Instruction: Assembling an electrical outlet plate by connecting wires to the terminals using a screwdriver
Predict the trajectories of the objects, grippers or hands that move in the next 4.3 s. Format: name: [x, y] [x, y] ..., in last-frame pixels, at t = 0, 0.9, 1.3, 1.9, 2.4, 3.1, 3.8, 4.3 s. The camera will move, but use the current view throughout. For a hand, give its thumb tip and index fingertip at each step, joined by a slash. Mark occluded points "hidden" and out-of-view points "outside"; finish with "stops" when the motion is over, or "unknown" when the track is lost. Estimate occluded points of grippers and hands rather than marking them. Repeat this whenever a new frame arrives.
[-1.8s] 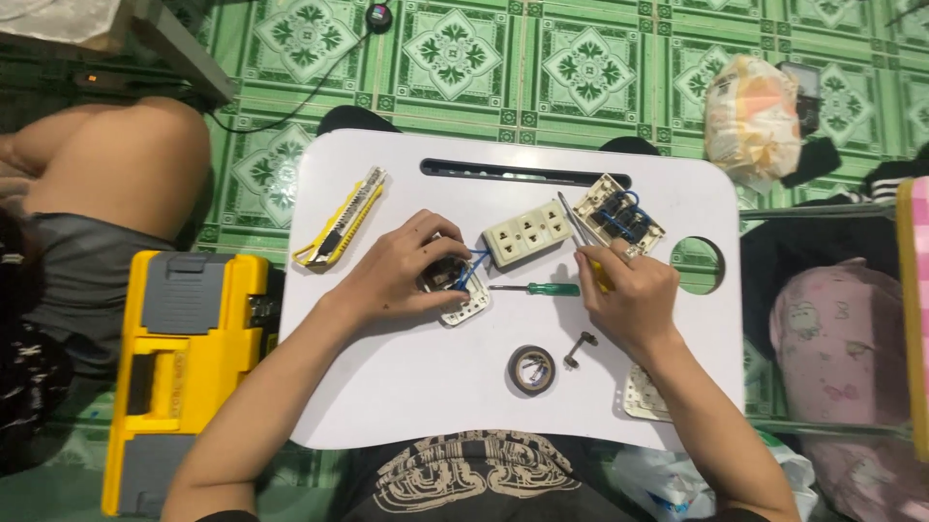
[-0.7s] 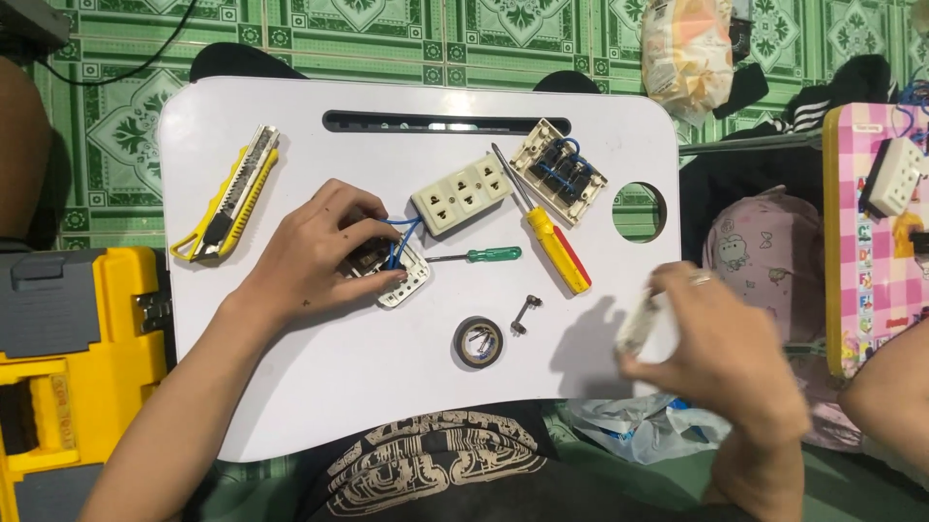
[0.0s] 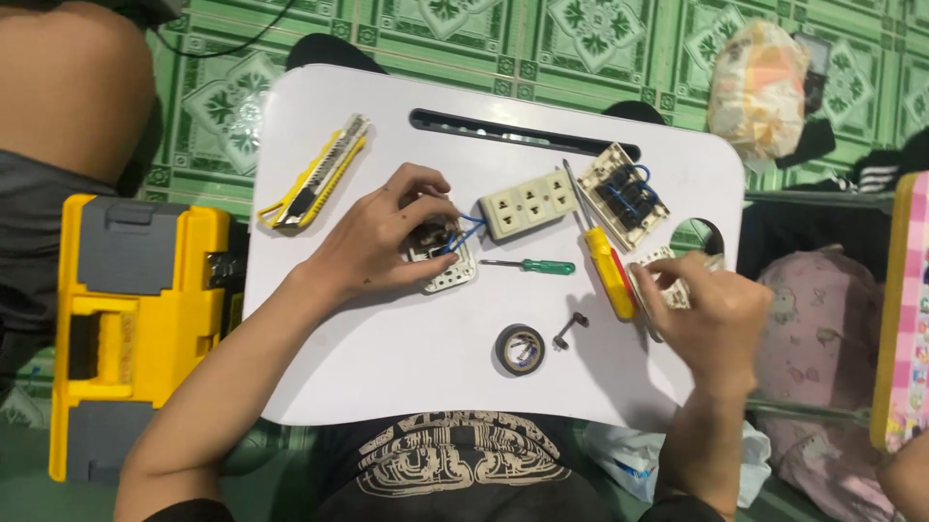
white plastic cover plate: [660, 287] [702, 283] [704, 273] [710, 274] [711, 274] [670, 282] stops
small green screwdriver: [531, 265] [531, 265] [531, 265] [531, 265] [531, 265] [530, 264] [506, 239] [453, 240]
white outlet plate with blue wires: [443, 257] [450, 247] [451, 243] [452, 238] [452, 237] [448, 236] [441, 239] [438, 242]
left hand: [455, 259]/[453, 216] [457, 265]/[463, 249] [456, 254]/[469, 240] [457, 254]/[468, 236] [458, 254]/[467, 239] [445, 238]/[461, 235] [439, 240]/[444, 235] [434, 235]/[437, 233]
right hand: [636, 265]/[651, 272] [599, 265]/[611, 287] [600, 265]/[612, 288] [599, 266]/[610, 286] [596, 268]/[608, 284] [548, 273]/[549, 262] [516, 240]/[510, 226] [491, 231]/[472, 221]

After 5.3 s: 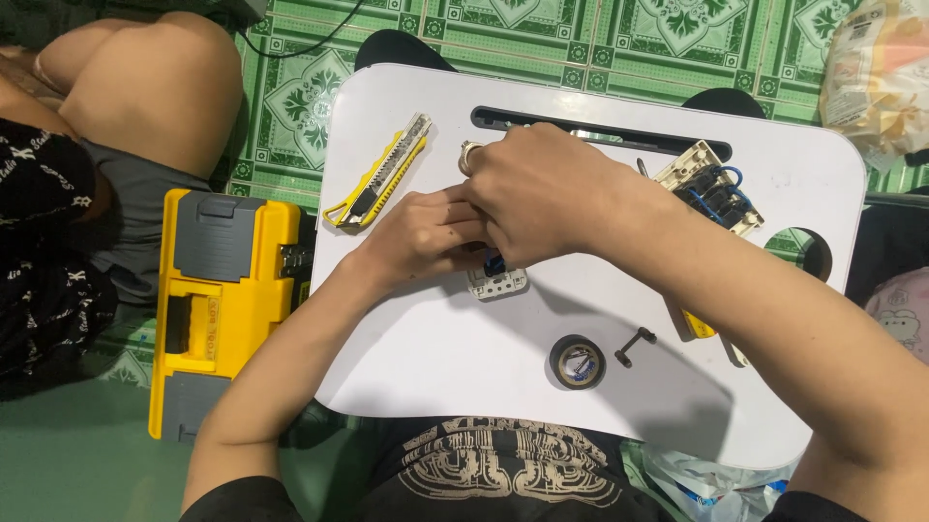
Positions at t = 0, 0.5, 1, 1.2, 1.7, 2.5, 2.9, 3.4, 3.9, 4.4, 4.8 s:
small green screwdriver: hidden hidden hidden [593, 242] [588, 271] [573, 248] [581, 246] [574, 248] [574, 247] [575, 250] [552, 267]
white outlet plate with blue wires: [496, 271] [497, 274] [492, 251] [487, 251] [503, 251] [526, 255] [529, 253] [525, 249] [524, 250] [526, 252] [516, 250]
left hand: [494, 250]/[492, 236] [504, 250]/[489, 246] [498, 248]/[485, 247] [490, 250]/[494, 248] [506, 250]/[514, 250] [526, 246]/[531, 251] [523, 244]/[532, 244] [523, 251]/[526, 242] [521, 248]/[523, 246] [521, 250]/[527, 245] [510, 254]/[517, 250]
right hand: [475, 218]/[504, 213] [504, 219]/[501, 211] [532, 228]/[551, 223] [598, 242]/[601, 235] [599, 275]/[592, 267] [589, 249]/[586, 244] [592, 244]/[593, 239] [587, 253]/[586, 245] [591, 250]/[586, 244] [586, 251]/[585, 242] [568, 272]/[563, 261]

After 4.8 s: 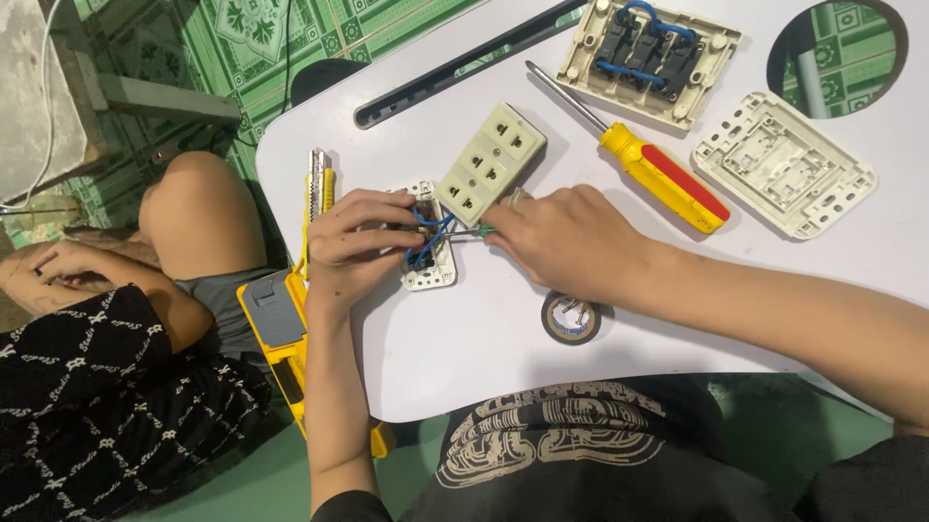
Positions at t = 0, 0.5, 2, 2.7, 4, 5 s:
white outlet plate with blue wires: [425, 238] [418, 235] [391, 267] [388, 275] [411, 267] [405, 248]
left hand: [425, 243]/[421, 239] [420, 238]/[416, 238] [399, 259]/[398, 251] [395, 263]/[392, 256] [398, 259]/[408, 252] [409, 247]/[409, 248]
right hand: [495, 231]/[497, 217] [492, 233]/[482, 222] [484, 253]/[463, 240] [483, 238]/[480, 215] [483, 240]/[469, 217] [485, 242]/[487, 223]

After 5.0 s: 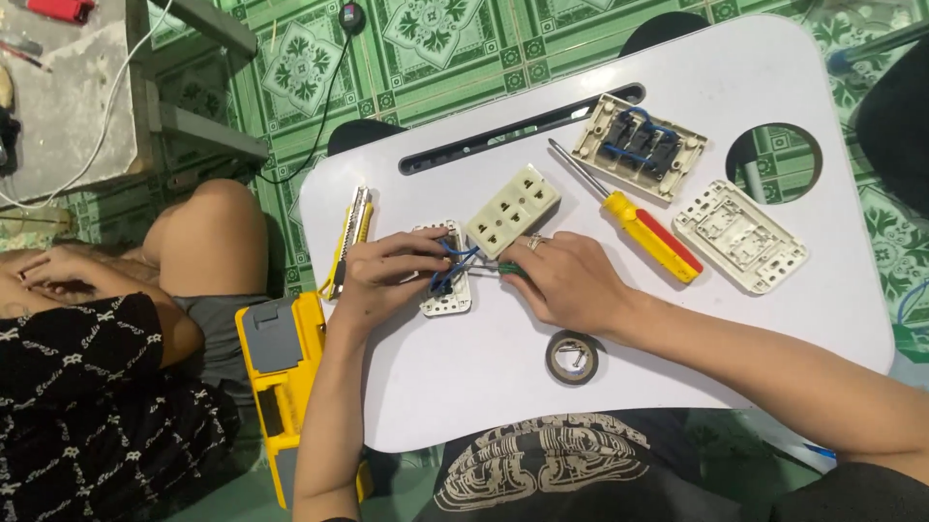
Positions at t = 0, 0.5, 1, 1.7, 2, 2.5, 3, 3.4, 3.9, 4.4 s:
small green screwdriver: [507, 268] [501, 265] [506, 268] [485, 269] [480, 267] [475, 268] [475, 265] [473, 268] stops
right hand: [507, 275]/[509, 260] [507, 266]/[510, 260] [504, 272]/[505, 260] [516, 274]/[496, 269] [505, 274]/[490, 270] [496, 272]/[484, 270] [487, 266]/[485, 262] [483, 270]/[482, 267] stops

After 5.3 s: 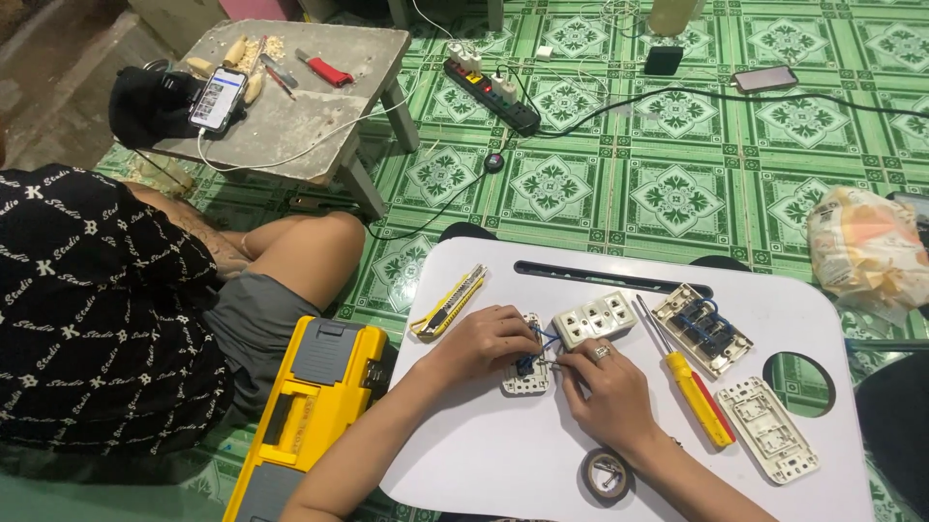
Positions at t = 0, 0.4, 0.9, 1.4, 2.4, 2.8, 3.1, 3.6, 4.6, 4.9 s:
small green screwdriver: [553, 364] [553, 363] [555, 364] [555, 363] [564, 363] [566, 353] [567, 351] [563, 352] [559, 369] hidden
white outlet plate with blue wires: [524, 357] [524, 358] [524, 357] [528, 358] [532, 361] [541, 352] [538, 347] [541, 347] [526, 365] [523, 369]
right hand: [562, 371]/[560, 359] [563, 371]/[560, 359] [562, 370]/[559, 360] [561, 369]/[559, 360] [572, 364]/[570, 364] [583, 352]/[574, 354] [583, 354]/[573, 354] [577, 354]/[570, 355] [564, 369]/[565, 365] [567, 372]/[560, 364]

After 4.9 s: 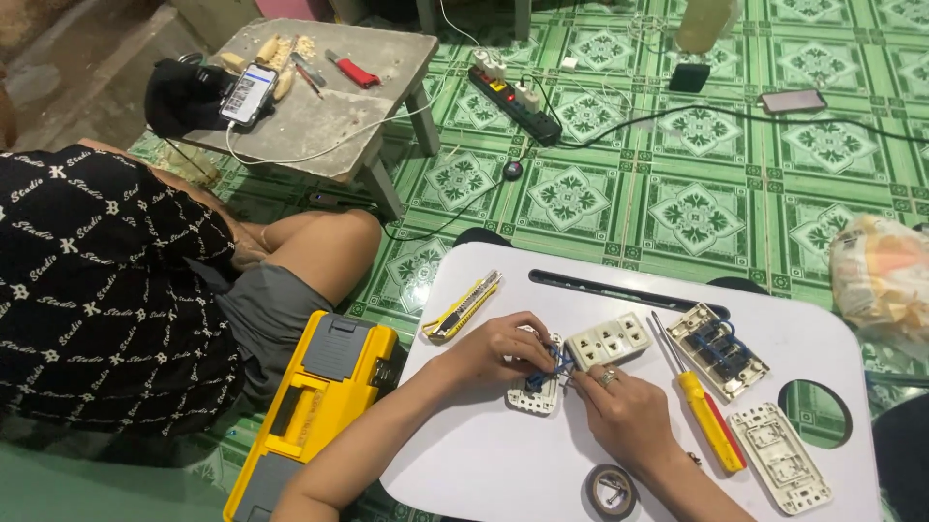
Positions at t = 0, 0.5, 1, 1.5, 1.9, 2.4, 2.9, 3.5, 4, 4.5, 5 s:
white outlet plate with blue wires: [537, 377] [538, 378] [540, 375] [565, 377] [568, 374] [557, 366] [553, 365] [540, 377] [537, 381] stops
left hand: [546, 374]/[554, 370] [544, 378]/[551, 370] [537, 377]/[553, 370] [554, 369]/[576, 373] [565, 364]/[577, 370] [554, 362]/[568, 368] [553, 360]/[568, 365] [545, 371]/[554, 372] [543, 374]/[553, 373] stops

